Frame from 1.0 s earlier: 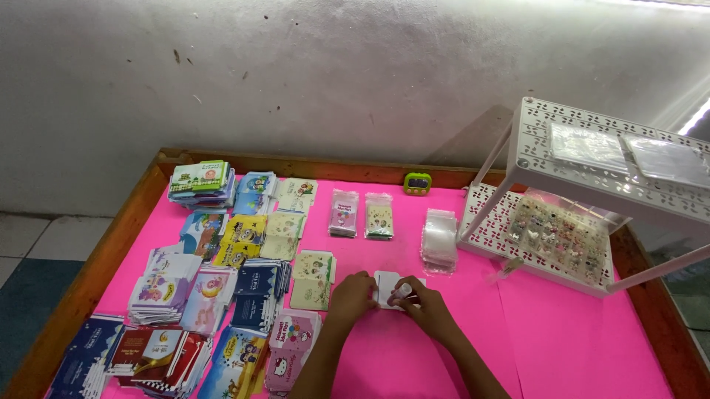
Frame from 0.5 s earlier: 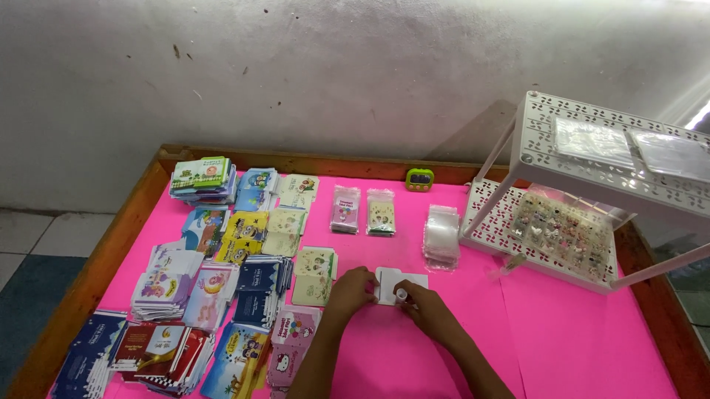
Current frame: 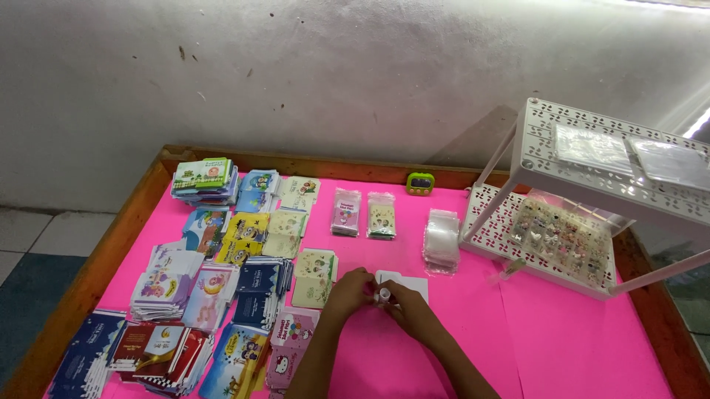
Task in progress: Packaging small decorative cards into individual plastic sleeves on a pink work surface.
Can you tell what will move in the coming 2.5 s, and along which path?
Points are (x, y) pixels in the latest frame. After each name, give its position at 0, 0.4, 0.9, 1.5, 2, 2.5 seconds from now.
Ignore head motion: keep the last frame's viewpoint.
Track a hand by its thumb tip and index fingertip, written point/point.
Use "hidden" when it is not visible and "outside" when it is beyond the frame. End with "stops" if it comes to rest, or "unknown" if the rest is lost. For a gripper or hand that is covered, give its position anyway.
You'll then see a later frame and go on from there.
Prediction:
white glue stick: (383, 295) (404, 299) (386, 298) (385, 299) (401, 299) (383, 294)
left hand: (377, 302)/(376, 293) (373, 305)/(376, 291) (373, 304)/(378, 291) (373, 303)/(377, 292) (369, 302)/(377, 289) (372, 304)/(370, 274)
right hand: (385, 305)/(377, 298) (405, 309)/(400, 300) (386, 306)/(379, 301) (385, 306)/(379, 303) (401, 309)/(395, 300) (384, 303)/(378, 297)

